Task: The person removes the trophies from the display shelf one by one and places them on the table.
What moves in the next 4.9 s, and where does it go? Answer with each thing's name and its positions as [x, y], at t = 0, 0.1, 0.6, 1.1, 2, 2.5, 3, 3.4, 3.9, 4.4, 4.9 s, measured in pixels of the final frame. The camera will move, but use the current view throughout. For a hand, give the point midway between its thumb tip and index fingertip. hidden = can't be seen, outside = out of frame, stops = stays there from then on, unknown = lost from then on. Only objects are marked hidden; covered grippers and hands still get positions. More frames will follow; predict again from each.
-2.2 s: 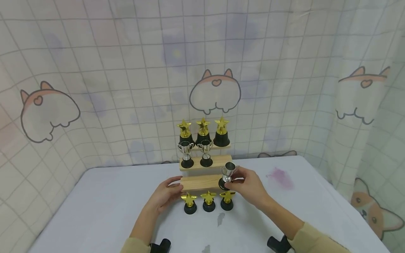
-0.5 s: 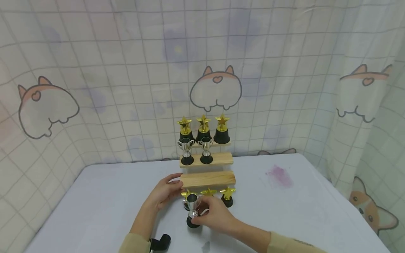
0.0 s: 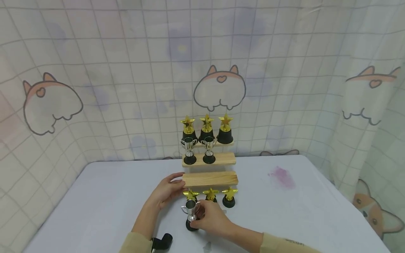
right hand: [191, 216] [190, 215] [190, 211] [193, 209] [203, 209] [211, 177] [218, 156] [214, 153] [209, 151] [208, 153] [209, 155]

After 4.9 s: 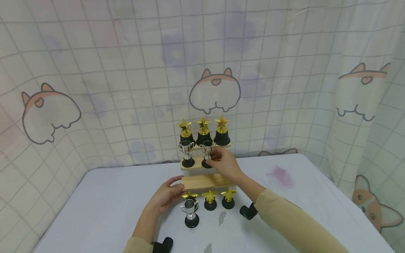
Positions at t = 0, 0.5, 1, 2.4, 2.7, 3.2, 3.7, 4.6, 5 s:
small silver cup trophy: [207, 155] [212, 161] [215, 168] [220, 189] [220, 189] [219, 192] [219, 196] [219, 200] [218, 206]
right hand: [206, 157] [210, 164] [214, 170] [219, 191] [219, 191] [218, 193] [217, 196] [217, 201] [216, 207]

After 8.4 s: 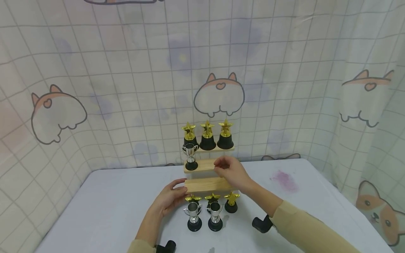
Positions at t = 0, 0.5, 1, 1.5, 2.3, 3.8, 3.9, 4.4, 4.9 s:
small silver cup trophy: [190, 157] [190, 157] [190, 157] [190, 157] [195, 158] [219, 178] [220, 179] [229, 188] [233, 194]
right hand: [213, 166] [204, 162] [195, 158] [190, 159] [194, 161] [216, 180] [217, 181] [225, 190] [229, 196]

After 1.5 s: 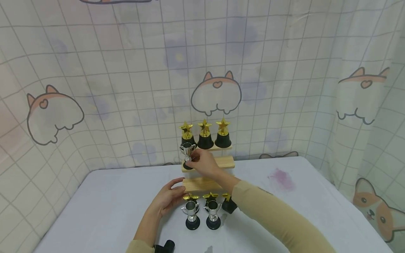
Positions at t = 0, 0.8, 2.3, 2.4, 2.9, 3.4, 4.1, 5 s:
small silver cup trophy: [188, 156] [192, 158] [216, 177] [217, 178] [226, 186] [230, 193] [234, 206] [233, 210]
right hand: [188, 159] [192, 160] [213, 179] [215, 180] [222, 189] [227, 194] [231, 206] [231, 212]

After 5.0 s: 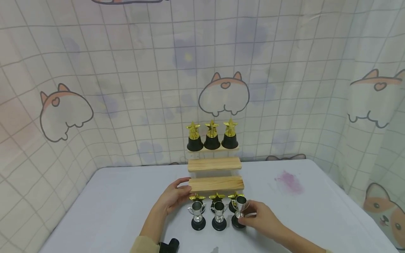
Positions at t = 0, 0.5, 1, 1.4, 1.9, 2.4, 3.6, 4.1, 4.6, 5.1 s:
right hand: [237, 213] [237, 215] [240, 214] [250, 196] [249, 164] [241, 151] [234, 138] [229, 134] stops

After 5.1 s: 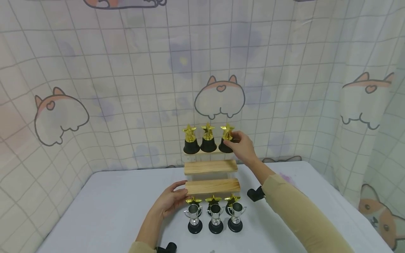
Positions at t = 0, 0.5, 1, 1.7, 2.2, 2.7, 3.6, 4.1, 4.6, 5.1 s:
gold star trophy with black base: [227, 138] [231, 143] [235, 153] [233, 165] [230, 174] [228, 181] [215, 198] [209, 207] [206, 215] [199, 228]
right hand: [225, 137] [230, 140] [233, 151] [231, 162] [228, 170] [225, 177] [214, 192] [207, 201] [204, 206] [199, 218]

